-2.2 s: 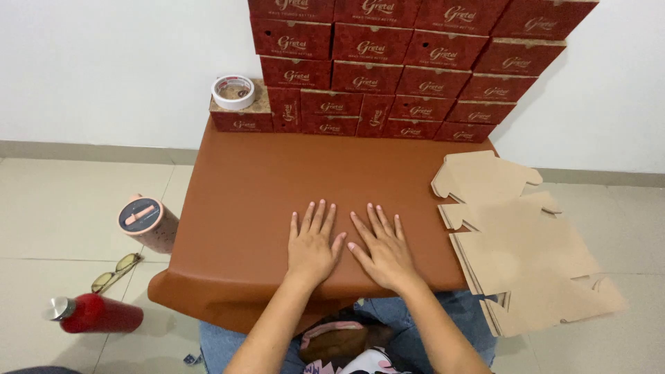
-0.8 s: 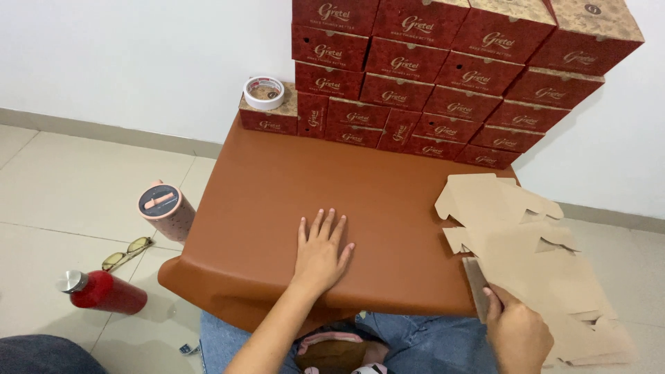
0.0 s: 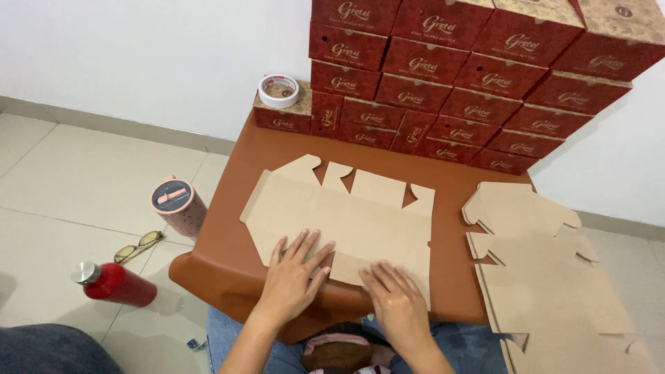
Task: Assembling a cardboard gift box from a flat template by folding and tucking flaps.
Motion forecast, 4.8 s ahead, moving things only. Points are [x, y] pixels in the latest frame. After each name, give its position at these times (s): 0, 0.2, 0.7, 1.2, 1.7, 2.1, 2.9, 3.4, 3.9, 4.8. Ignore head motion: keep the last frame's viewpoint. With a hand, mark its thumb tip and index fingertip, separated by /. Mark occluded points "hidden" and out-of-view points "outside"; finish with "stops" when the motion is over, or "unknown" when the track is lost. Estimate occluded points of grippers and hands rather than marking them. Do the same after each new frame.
red and tan cardboard gift box template: [343, 223] [340, 226] [347, 226] [335, 222] [332, 223] [330, 225] [332, 231] [360, 233] [334, 231] [336, 233]
left hand: [327, 268]/[330, 244] [329, 260]/[329, 248] [371, 279]/[358, 239] [363, 273]/[354, 226] [369, 288]/[376, 260] [370, 288]/[375, 260] [378, 289]/[381, 258] [341, 258]/[346, 236] [335, 258]/[329, 218] [340, 250]/[334, 223]
right hand: [369, 291]/[364, 273] [404, 285]/[417, 258] [416, 270]/[436, 246] [386, 258]/[393, 232] [379, 224]/[386, 203] [378, 195]/[395, 174] [394, 274]/[411, 255] [417, 264]/[439, 230] [364, 285]/[350, 251] [345, 197]/[353, 173]

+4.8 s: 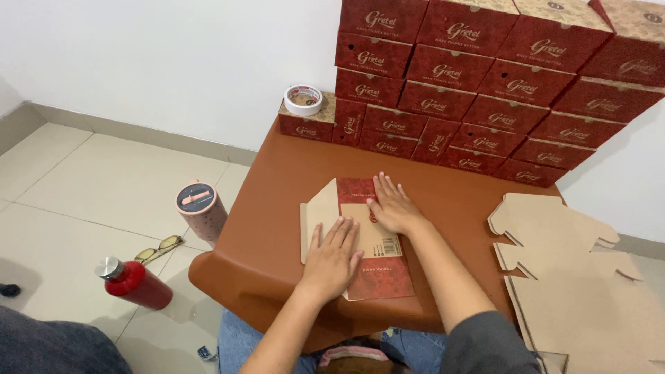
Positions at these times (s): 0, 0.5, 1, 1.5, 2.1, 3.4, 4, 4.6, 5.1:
red and tan cardboard gift box template: [359, 235] [361, 227] [366, 233] [401, 250] [390, 245] [386, 246] [387, 245] [391, 250] [394, 250]
left hand: [362, 252]/[356, 225] [336, 225]/[307, 183] [340, 232]/[316, 198] [347, 244]/[347, 236] [350, 241]/[337, 222] [360, 236]/[357, 202] [363, 229]/[371, 207] [370, 239]/[371, 213] [374, 239]/[379, 215]
right hand: [368, 201]/[376, 179] [411, 237]/[433, 237] [412, 247]/[424, 205] [459, 266]/[426, 239] [430, 246]/[439, 249] [426, 250]/[427, 220] [412, 232]/[405, 207] [424, 238]/[421, 220] [427, 250]/[430, 226]

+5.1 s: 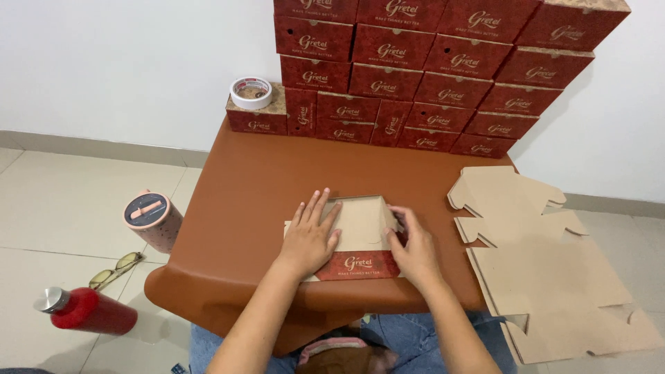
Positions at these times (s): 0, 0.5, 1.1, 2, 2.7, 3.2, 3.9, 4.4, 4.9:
red and tan cardboard gift box template: [359, 239] [351, 240] [351, 241] [353, 239] [352, 238] [352, 240] [344, 225] [327, 234] [342, 234]
left hand: [338, 231]/[340, 207] [340, 232]/[335, 203] [326, 235]/[289, 199] [352, 251]/[327, 216] [343, 235]/[330, 206] [343, 232]/[329, 205] [305, 199]/[311, 189] [256, 230]/[250, 198] [304, 251]/[314, 235]
right hand: [390, 235]/[390, 211] [362, 222]/[373, 203] [365, 265]/[376, 234] [364, 267]/[376, 233] [370, 246]/[375, 227] [369, 268]/[379, 232] [379, 288]/[377, 262] [391, 234]/[391, 226] [423, 265]/[424, 261]

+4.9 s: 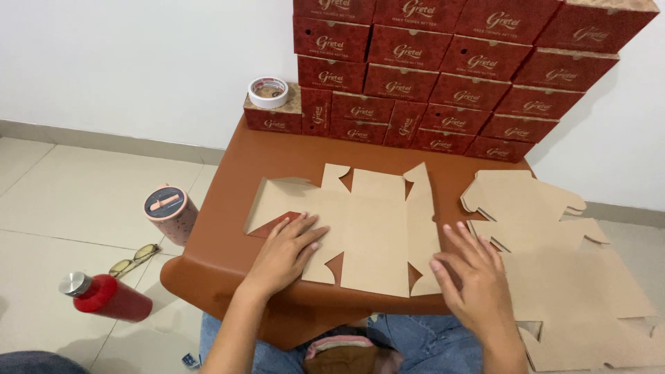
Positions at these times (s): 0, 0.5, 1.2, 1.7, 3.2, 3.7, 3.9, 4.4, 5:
red and tan cardboard gift box template: [353, 229] [357, 229] [358, 222] [361, 223] [352, 218] [359, 217] [356, 215] [353, 218] [347, 222]
left hand: [315, 244]/[326, 229] [336, 298]/[331, 238] [350, 250]/[330, 239] [301, 245]/[326, 238] [302, 243]/[325, 231] [387, 275]/[389, 242] [383, 273]/[386, 245] [379, 277]/[383, 246] [368, 271]/[359, 243]
right hand: [434, 263]/[435, 260] [402, 298]/[404, 272] [377, 269]/[385, 245] [350, 276]/[356, 246] [418, 310]/[420, 271] [416, 270]/[429, 242] [422, 281]/[417, 272] [410, 303]/[411, 272] [429, 236]/[455, 211]

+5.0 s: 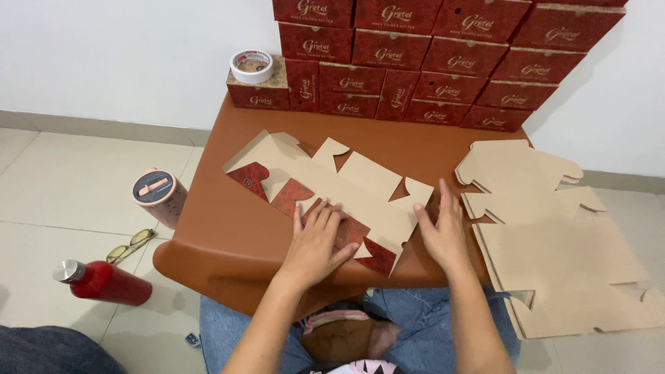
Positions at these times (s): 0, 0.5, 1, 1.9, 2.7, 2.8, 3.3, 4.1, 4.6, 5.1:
red and tan cardboard gift box template: [335, 199] [323, 199] [320, 196] [314, 194] [313, 190] [323, 191] [342, 200] [340, 200] [337, 206] [341, 199]
left hand: [356, 247]/[347, 220] [357, 243]/[381, 215] [361, 243]/[380, 217] [367, 230]/[350, 199] [364, 229]/[350, 196] [363, 233]/[352, 198] [351, 245]/[362, 216] [364, 253]/[360, 199] [316, 222]/[313, 188] [321, 245]/[337, 205]
right hand: [417, 210]/[443, 184] [404, 226]/[392, 211] [415, 237]/[405, 214] [375, 218]/[366, 203] [355, 145]/[345, 155] [376, 137]/[356, 150] [382, 148]/[376, 149] [367, 168]/[354, 159] [411, 295]/[405, 272] [403, 278]/[406, 271]

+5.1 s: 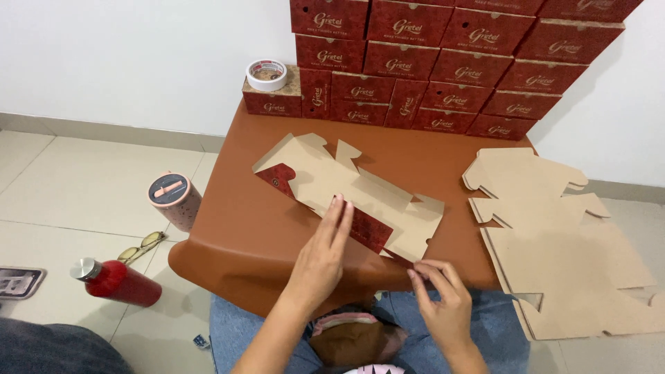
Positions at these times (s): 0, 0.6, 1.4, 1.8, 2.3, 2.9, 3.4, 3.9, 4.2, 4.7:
red and tan cardboard gift box template: [351, 197] [358, 192] [364, 191] [359, 193] [356, 195] [350, 193] [356, 204] [358, 186] [364, 185] [364, 183]
left hand: [332, 243]/[348, 203] [293, 237]/[283, 214] [391, 242]/[395, 206] [391, 213]/[394, 214] [390, 213]/[397, 213] [385, 229]/[394, 234] [301, 219]/[314, 200] [340, 249]/[345, 229] [339, 242]/[334, 239] [338, 237]/[333, 234]
right hand: [413, 276]/[415, 268] [438, 236]/[452, 213] [479, 238]/[488, 216] [443, 230]/[442, 228] [428, 228]/[422, 224] [447, 185]/[418, 161] [400, 248]/[376, 221] [381, 236]/[378, 229] [369, 225]/[372, 229] [367, 222]/[368, 221]

